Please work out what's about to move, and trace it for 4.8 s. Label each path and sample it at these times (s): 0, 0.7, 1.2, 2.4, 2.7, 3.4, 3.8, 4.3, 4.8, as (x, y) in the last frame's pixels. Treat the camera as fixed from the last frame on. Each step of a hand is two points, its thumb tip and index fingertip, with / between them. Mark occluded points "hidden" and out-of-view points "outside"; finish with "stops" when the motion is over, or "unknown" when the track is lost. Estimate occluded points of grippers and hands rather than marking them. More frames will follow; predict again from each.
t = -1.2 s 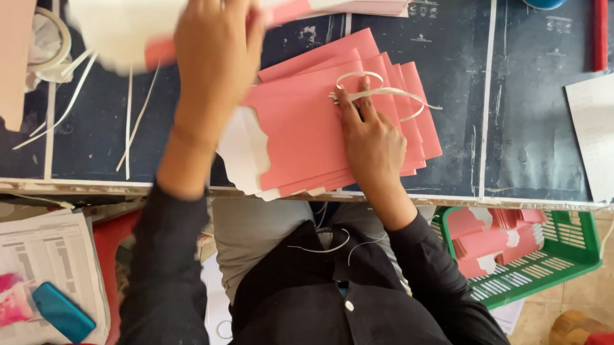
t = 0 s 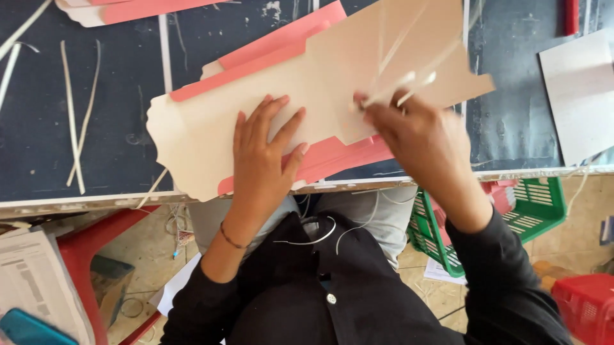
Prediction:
pink and cream paper envelope: (317, 99) (304, 100) (333, 97) (280, 128) (349, 165) stops
pink and cream paper envelope: (139, 5) (139, 5) (139, 5) hidden hidden (323, 98) (314, 106) (316, 107) (321, 109)
bunch of white tape backing strips: (393, 86) (481, 54) (539, 88) (354, 68) (357, 73) (371, 57) (381, 47) (387, 82) (388, 118)
left hand: (304, 141)/(304, 112) (282, 154)/(292, 116) (298, 157)/(264, 92) (271, 129)/(254, 144) (220, 42)/(199, 9) (297, 145)/(289, 153) (305, 145)/(304, 113) (305, 148)/(308, 115) (286, 157)/(309, 120)
right hand: (370, 115)/(360, 97) (506, 96)/(492, 75) (531, 64)/(531, 29) (338, 86)/(334, 66) (342, 90)/(333, 67) (446, 52)/(446, 53) (374, 66)/(364, 49) (367, 114)/(355, 92) (395, 134)/(377, 117)

